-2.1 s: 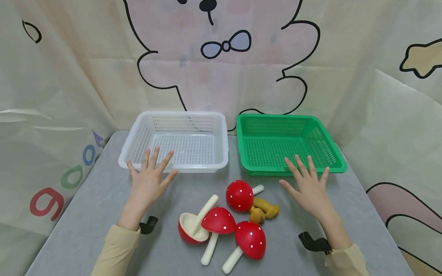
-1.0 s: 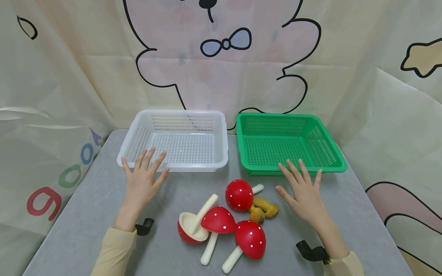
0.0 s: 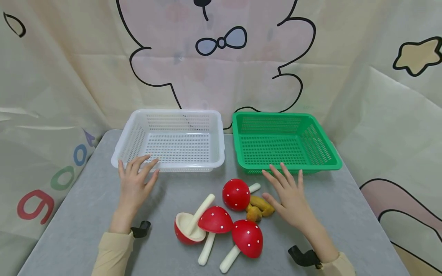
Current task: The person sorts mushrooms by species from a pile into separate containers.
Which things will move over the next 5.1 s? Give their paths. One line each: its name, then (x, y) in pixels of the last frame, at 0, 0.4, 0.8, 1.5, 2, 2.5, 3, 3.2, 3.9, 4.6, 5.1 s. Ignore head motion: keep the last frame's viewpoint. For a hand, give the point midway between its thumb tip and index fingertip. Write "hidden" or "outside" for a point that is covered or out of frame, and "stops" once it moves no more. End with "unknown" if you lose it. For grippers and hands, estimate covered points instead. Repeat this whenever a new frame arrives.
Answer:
right hand: (266, 184) (264, 185) (261, 186) (255, 187) (243, 188) (233, 193) (226, 196) (223, 199) (208, 209) (195, 219) (185, 230)

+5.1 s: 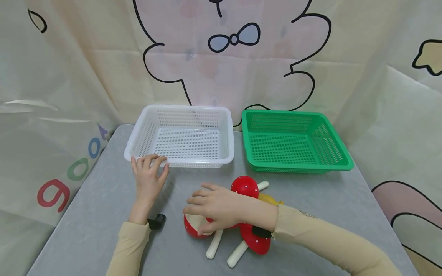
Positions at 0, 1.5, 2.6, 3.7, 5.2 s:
red toy mushroom with white stem: (200, 219) (199, 224) (197, 224) (196, 219) (196, 198)
right hand: (194, 225) (193, 236) (191, 237) (188, 228) (189, 205)

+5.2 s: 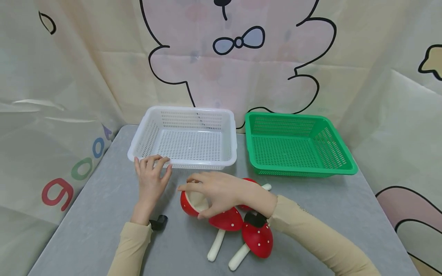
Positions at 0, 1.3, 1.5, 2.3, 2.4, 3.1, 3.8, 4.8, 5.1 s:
red toy mushroom with white stem: (198, 199) (201, 177) (201, 173) (202, 154) (202, 153) (199, 138) (194, 138) (201, 142) (200, 143)
right hand: (191, 206) (195, 180) (196, 175) (196, 157) (197, 154) (194, 139) (187, 136) (194, 140) (194, 143)

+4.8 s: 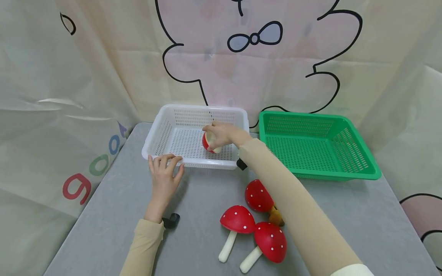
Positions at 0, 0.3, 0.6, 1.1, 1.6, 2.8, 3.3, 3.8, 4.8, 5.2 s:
right hand: (207, 139) (207, 142) (207, 143) (208, 144) (210, 142) (215, 148) (218, 155) (225, 165) (235, 187) (238, 197)

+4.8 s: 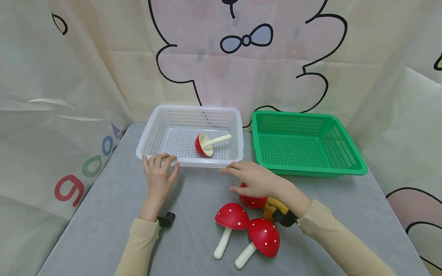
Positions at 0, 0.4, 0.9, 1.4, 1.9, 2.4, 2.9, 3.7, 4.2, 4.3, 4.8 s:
right hand: (229, 184) (232, 194) (234, 203) (233, 210) (231, 217) (228, 221) (227, 223) (227, 225) stops

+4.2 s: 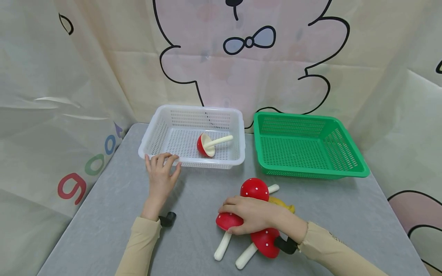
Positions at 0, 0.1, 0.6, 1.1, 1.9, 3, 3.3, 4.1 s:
red toy mushroom with white stem: (231, 225) (231, 225) (229, 226) (229, 225) (227, 216) (230, 197) (232, 191) (227, 176)
right hand: (228, 226) (228, 226) (228, 227) (228, 226) (227, 216) (231, 197) (233, 191) (230, 175)

